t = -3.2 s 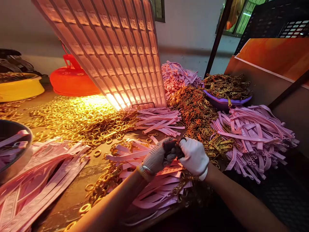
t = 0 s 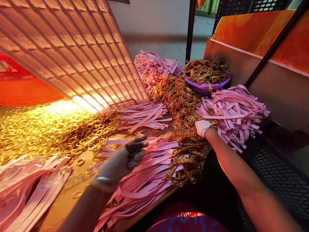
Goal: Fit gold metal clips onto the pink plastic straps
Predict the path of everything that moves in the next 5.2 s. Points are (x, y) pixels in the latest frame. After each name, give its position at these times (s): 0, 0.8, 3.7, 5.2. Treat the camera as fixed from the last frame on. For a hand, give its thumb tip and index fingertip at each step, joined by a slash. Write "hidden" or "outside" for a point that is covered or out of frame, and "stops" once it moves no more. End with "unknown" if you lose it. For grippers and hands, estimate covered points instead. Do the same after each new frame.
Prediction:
gold metal clip: hidden (176, 138) (174, 125) (158, 154)
left hand: (145, 144)/(147, 139) (159, 140)/(164, 142) (169, 130)/(171, 130) (148, 170)/(152, 174)
right hand: (199, 130)/(198, 128) (197, 123)/(193, 119) (183, 132)/(178, 130) (157, 169)/(159, 159)

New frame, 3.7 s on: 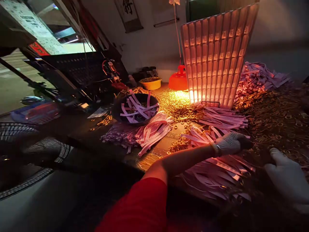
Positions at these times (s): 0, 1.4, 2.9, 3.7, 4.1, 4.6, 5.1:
gold metal clip: (256, 146) (226, 160) (256, 159) hidden hidden hidden hidden
pink plastic strap: hidden hidden hidden hidden hidden (225, 146) (209, 144)
left hand: (252, 146)/(252, 148) (221, 165)/(219, 171) unknown
right hand: (268, 160)/(260, 153) (224, 171)/(228, 164) (294, 184)/(284, 178) (276, 166)/(269, 157) (268, 174)/(259, 165) (265, 172)/(256, 167) (244, 158)/(233, 150)

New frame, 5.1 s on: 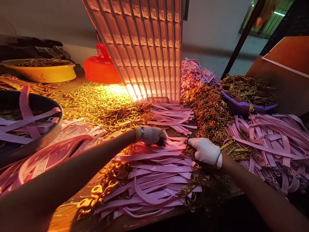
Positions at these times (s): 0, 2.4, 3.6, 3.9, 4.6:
gold metal clip: hidden hidden (186, 133) (178, 143) hidden
left hand: (161, 143)/(162, 146) (166, 127)/(171, 129) (182, 146)/(177, 136) (180, 143)/(176, 136) (189, 119)/(186, 119)
right hand: (195, 152)/(186, 147) (208, 152)/(206, 147) (183, 140)/(183, 137) (182, 153)/(182, 151) unknown

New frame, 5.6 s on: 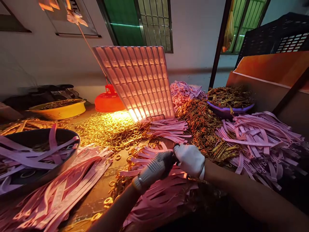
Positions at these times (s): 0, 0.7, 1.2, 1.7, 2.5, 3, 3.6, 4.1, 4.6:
gold metal clip: (175, 150) (176, 160) (183, 157) (199, 151) hidden hidden hidden hidden hidden
pink plastic strap: (155, 151) (154, 158) (164, 152) (172, 148) hidden hidden hidden hidden hidden
gold metal clip: hidden hidden hidden hidden (183, 158) (181, 155) (181, 144) (179, 146) (193, 128)
left hand: (178, 156)/(174, 165) (174, 160)/(174, 169) (154, 155)/(153, 149) (159, 148)/(164, 145) (172, 153)/(177, 156) (181, 158)/(182, 162) (177, 150)/(176, 157) (177, 140)/(175, 149) (185, 135)/(183, 137)
right hand: (179, 156)/(177, 152) (181, 166)/(179, 160) (187, 163)/(185, 158) (217, 149)/(213, 148) (218, 142)/(213, 140) (183, 156)/(177, 151) (179, 146)/(177, 146) (180, 151)/(180, 153) (194, 128)/(190, 129)

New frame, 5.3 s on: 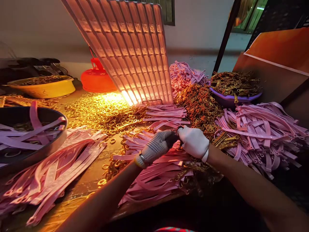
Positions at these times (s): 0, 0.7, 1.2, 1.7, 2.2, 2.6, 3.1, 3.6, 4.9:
gold metal clip: (179, 131) (178, 142) (186, 138) (200, 139) hidden hidden hidden hidden hidden
pink plastic strap: (157, 134) (155, 138) (160, 137) (164, 136) (164, 136) (164, 136) hidden hidden hidden
gold metal clip: hidden hidden hidden hidden hidden (213, 134) (183, 142) (178, 141) (181, 143)
left hand: (181, 137)/(176, 144) (175, 146)/(176, 154) (146, 135)/(147, 135) (174, 145)/(177, 140) (173, 152)/(177, 145) (172, 147)/(174, 150) (175, 144)/(170, 151) (173, 141)/(169, 150) (173, 145)/(173, 151)
right hand: (182, 138)/(180, 134) (180, 151)/(179, 145) (189, 148)/(187, 144) unknown

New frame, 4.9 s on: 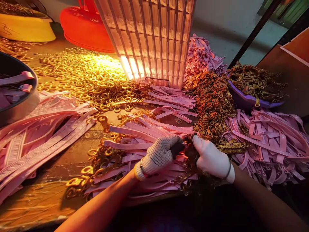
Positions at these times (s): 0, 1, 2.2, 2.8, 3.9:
gold metal clip: (189, 140) (187, 138) (188, 142) (205, 138) (199, 142)
pink plastic strap: (150, 138) (145, 142) (147, 138) (157, 133) (157, 133)
left hand: (183, 143)/(181, 150) (183, 145)/(183, 148) (181, 143)/(181, 148) (184, 142)/(185, 139) (173, 141)/(173, 135)
right hand: (198, 153)/(189, 144) (184, 139)/(186, 137) (195, 152)/(190, 147) (210, 149)/(206, 143) (197, 156)/(196, 153)

